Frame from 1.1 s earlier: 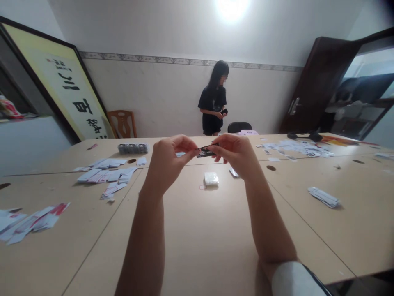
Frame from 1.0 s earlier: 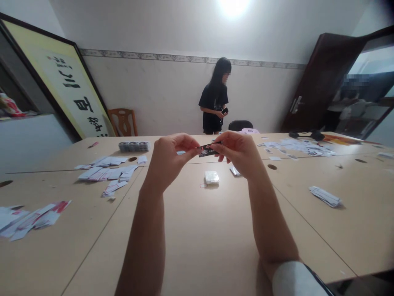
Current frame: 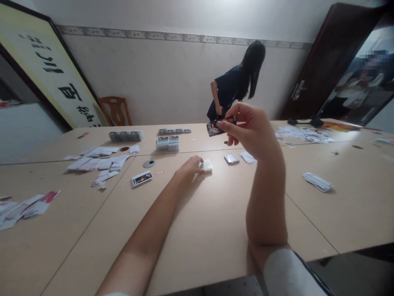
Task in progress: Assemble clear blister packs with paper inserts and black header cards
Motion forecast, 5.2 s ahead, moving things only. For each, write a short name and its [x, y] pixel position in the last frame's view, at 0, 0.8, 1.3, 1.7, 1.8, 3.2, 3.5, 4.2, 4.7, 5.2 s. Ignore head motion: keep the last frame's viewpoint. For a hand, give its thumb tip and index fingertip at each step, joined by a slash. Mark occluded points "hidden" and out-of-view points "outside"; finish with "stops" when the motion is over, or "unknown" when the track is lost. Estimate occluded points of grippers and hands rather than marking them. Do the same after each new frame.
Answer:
black header card: [217, 127] [217, 125] [225, 127] [230, 122] [227, 123] [215, 109] [213, 109] [221, 127] [218, 134] [222, 139]
clear blister pack with gold parts: [206, 165] [201, 146] [216, 155] hidden hidden [205, 130] [207, 121] [212, 136] [206, 149] [210, 152]
left hand: [206, 167]/[204, 163] [201, 155]/[199, 140] [203, 167]/[210, 143] [205, 172]/[208, 160] [205, 168]/[210, 156] [209, 137]/[209, 131] [208, 134]/[212, 134] [207, 155]/[213, 152] [199, 158]/[204, 158] [205, 154]/[204, 155]
right hand: [214, 123]/[227, 124] [215, 122]/[228, 127] [225, 124]/[233, 116] [229, 123]/[232, 126] [228, 127]/[228, 133] [212, 118]/[209, 123] [212, 118]/[208, 114] [213, 141]/[216, 130] [208, 145]/[212, 135] [211, 145]/[216, 138]

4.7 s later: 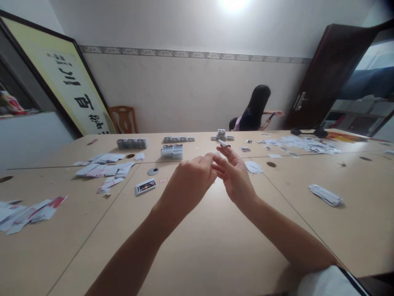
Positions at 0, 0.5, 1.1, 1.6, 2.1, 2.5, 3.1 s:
clear blister pack with gold parts: [215, 163] [217, 165] [211, 162] [208, 163] [208, 168] [209, 169] [209, 165]
left hand: [205, 168]/[209, 168] [210, 164]/[210, 164] [207, 162]/[211, 164] [188, 151]/[190, 149] [181, 167]/[178, 164] [188, 179]/[183, 179] [214, 171]/[206, 170]
right hand: [214, 156]/[217, 146] [216, 155]/[221, 148] [214, 157]/[214, 147] [223, 155]/[221, 145] [221, 160]/[218, 147] stops

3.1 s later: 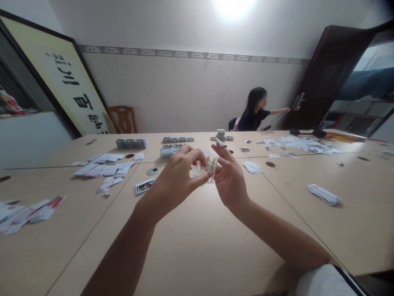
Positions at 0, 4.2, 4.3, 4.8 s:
black header card: [220, 143] [214, 193] [212, 195] [202, 193]
clear blister pack with gold parts: [207, 164] [205, 200] stops
right hand: [218, 158]/[217, 144] [217, 194]/[215, 197] [213, 195]/[212, 198] [205, 189]/[205, 200]

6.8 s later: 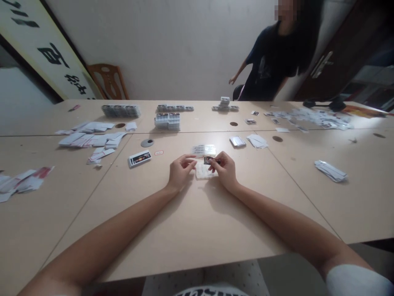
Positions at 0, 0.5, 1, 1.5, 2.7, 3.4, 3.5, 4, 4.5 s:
black header card: [209, 160] [216, 157] [211, 164] [207, 166] [207, 167] [206, 161] [205, 154] [201, 150] [201, 151]
clear blister pack with gold parts: [204, 171] [205, 170] [201, 166] [202, 171] [203, 172] [203, 165] [202, 158] [198, 152] [197, 153]
left hand: [199, 161]/[197, 156] [205, 178]/[202, 163] [204, 171]/[198, 160] [205, 172]/[202, 164] [204, 166]/[203, 163] [203, 155]/[200, 156] [202, 150]/[199, 152] [198, 147]/[197, 148] [198, 146]/[198, 148]
right hand: [209, 159]/[216, 164] [214, 155]/[222, 160] [207, 163]/[215, 167] [206, 165]/[213, 170] [206, 166]/[211, 171] [204, 158]/[209, 162] [203, 153]/[208, 157] [200, 148]/[205, 152] [200, 149]/[206, 153]

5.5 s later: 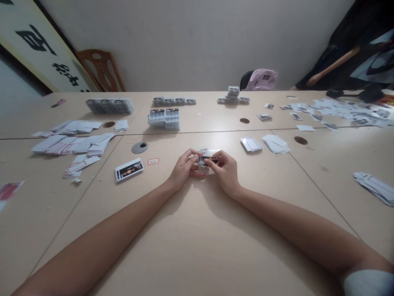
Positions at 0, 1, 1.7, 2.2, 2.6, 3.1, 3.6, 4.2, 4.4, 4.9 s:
left hand: [202, 155]/[202, 157] [205, 156]/[201, 157] [205, 160]/[202, 157] [207, 162]/[203, 157] [208, 162]/[202, 157] [205, 157]/[200, 158] stops

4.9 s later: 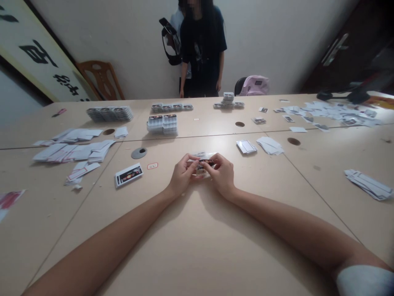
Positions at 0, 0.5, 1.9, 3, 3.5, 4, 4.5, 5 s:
right hand: [202, 162]/[209, 166] [203, 161]/[209, 166] [206, 158]/[213, 165] [209, 157]/[213, 164] [208, 156]/[212, 159] stops

